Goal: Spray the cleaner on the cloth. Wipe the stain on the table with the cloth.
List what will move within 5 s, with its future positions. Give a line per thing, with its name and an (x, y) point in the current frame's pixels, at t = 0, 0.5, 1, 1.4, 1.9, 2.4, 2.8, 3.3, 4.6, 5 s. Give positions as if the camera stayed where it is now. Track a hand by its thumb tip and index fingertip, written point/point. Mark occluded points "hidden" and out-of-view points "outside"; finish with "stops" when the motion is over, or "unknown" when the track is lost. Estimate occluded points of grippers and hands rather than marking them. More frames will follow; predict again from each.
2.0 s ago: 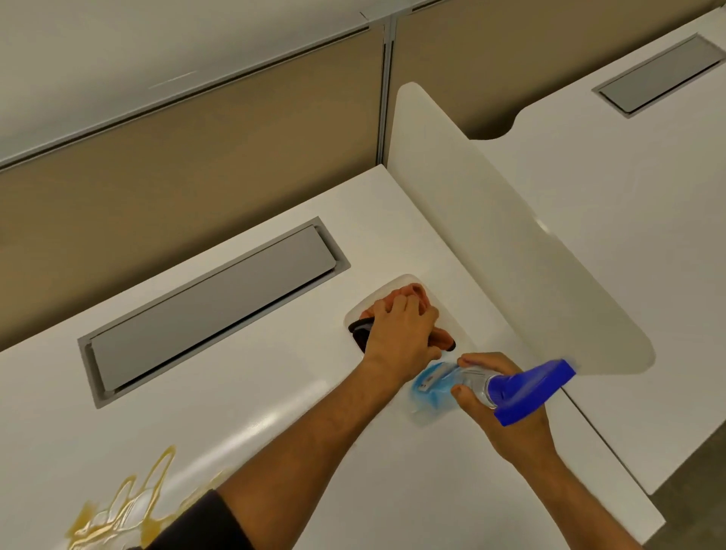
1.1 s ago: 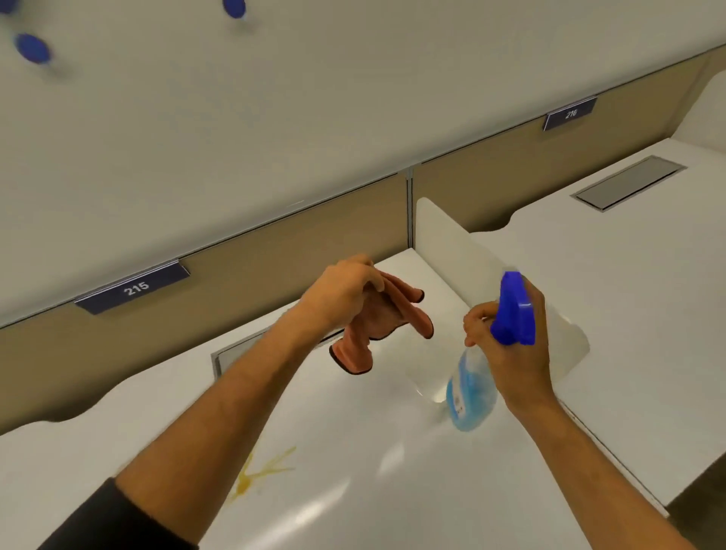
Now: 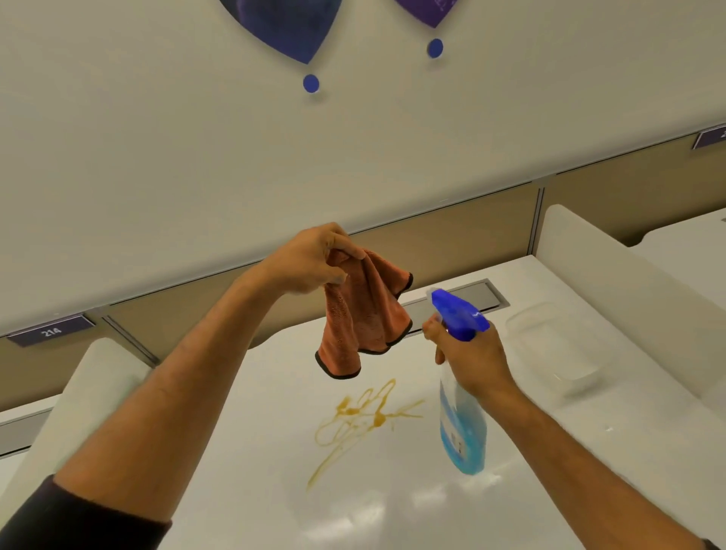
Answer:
orange and gray cloth with black trim: (363, 311) (374, 308) (394, 328) (407, 370) (393, 380) (365, 401) (354, 396) (391, 378) (397, 433) (347, 394)
spray cleaner bottle with blue nozzle: (461, 391) (489, 424) (502, 415) (541, 416) (529, 417) (534, 423) stops
left hand: (342, 274)/(364, 258) (355, 272)/(376, 254) (374, 290)/(397, 274) (384, 335)/(409, 323) (378, 348)/(402, 337) (356, 374)/(379, 361) (334, 368)/(357, 362) (363, 404)/(382, 390) (296, 451)/(280, 425) (298, 450)/(279, 422)
right hand: (427, 318)/(436, 327) (445, 357)/(460, 363) (470, 359)/(480, 355) (529, 383)/(533, 365) (512, 417)/(543, 388) (393, 420)/(407, 379) (382, 366)/(374, 363) (421, 405)/(410, 402) (372, 466)/(381, 423) (312, 415)/(331, 385)

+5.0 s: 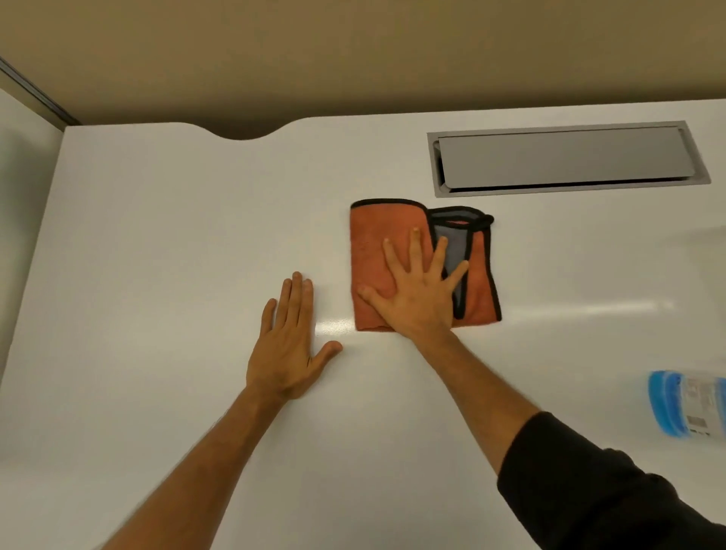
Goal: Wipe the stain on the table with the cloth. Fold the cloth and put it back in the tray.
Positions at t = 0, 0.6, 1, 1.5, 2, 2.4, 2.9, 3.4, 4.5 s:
orange and gray cloth with black trim: (423, 266) (532, 339) (400, 273) (444, 389) (503, 383) (503, 378) (592, 440) outside outside
left hand: (337, 337)/(305, 285) (342, 342)/(315, 288) (340, 341)/(309, 285) (371, 371)/(349, 302) (464, 405)/(439, 356) (455, 413)/(453, 349) (509, 429)/(509, 420) outside outside
right hand: (362, 286)/(392, 243) (474, 362)/(504, 310) (345, 305)/(368, 252) (393, 443)/(409, 365) (518, 387)/(518, 341) (566, 409)/(536, 351) (691, 429)/(679, 440) outside outside

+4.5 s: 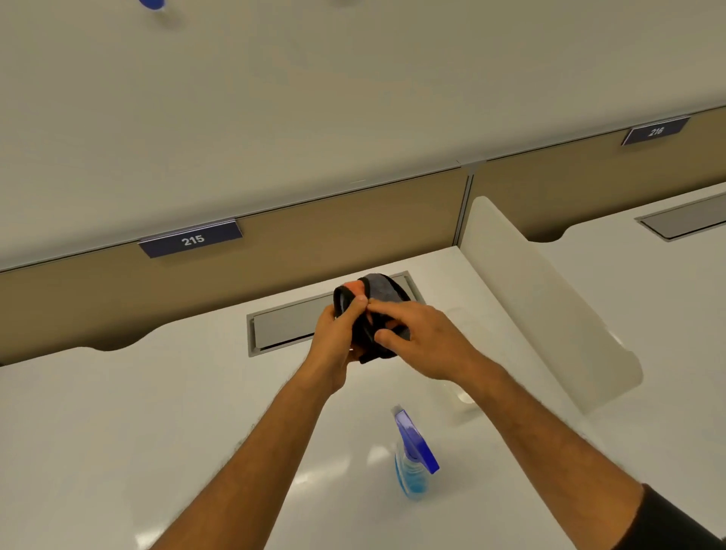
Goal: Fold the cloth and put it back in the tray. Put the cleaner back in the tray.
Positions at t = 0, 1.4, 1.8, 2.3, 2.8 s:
orange and gray cloth with black trim: (372, 315) (446, 336) stops
spray cleaner bottle with blue nozzle: (413, 459) (413, 459) (413, 459) (410, 462) (431, 380)
left hand: (362, 294)/(365, 296) (446, 336)/(444, 326) (396, 370)/(402, 357) (407, 498)/(401, 436) (451, 402)/(438, 367)
right hand: (377, 332)/(366, 303) (446, 342)/(454, 325) (445, 375)/(440, 360) (407, 468)/(407, 417) (427, 387)/(452, 349)

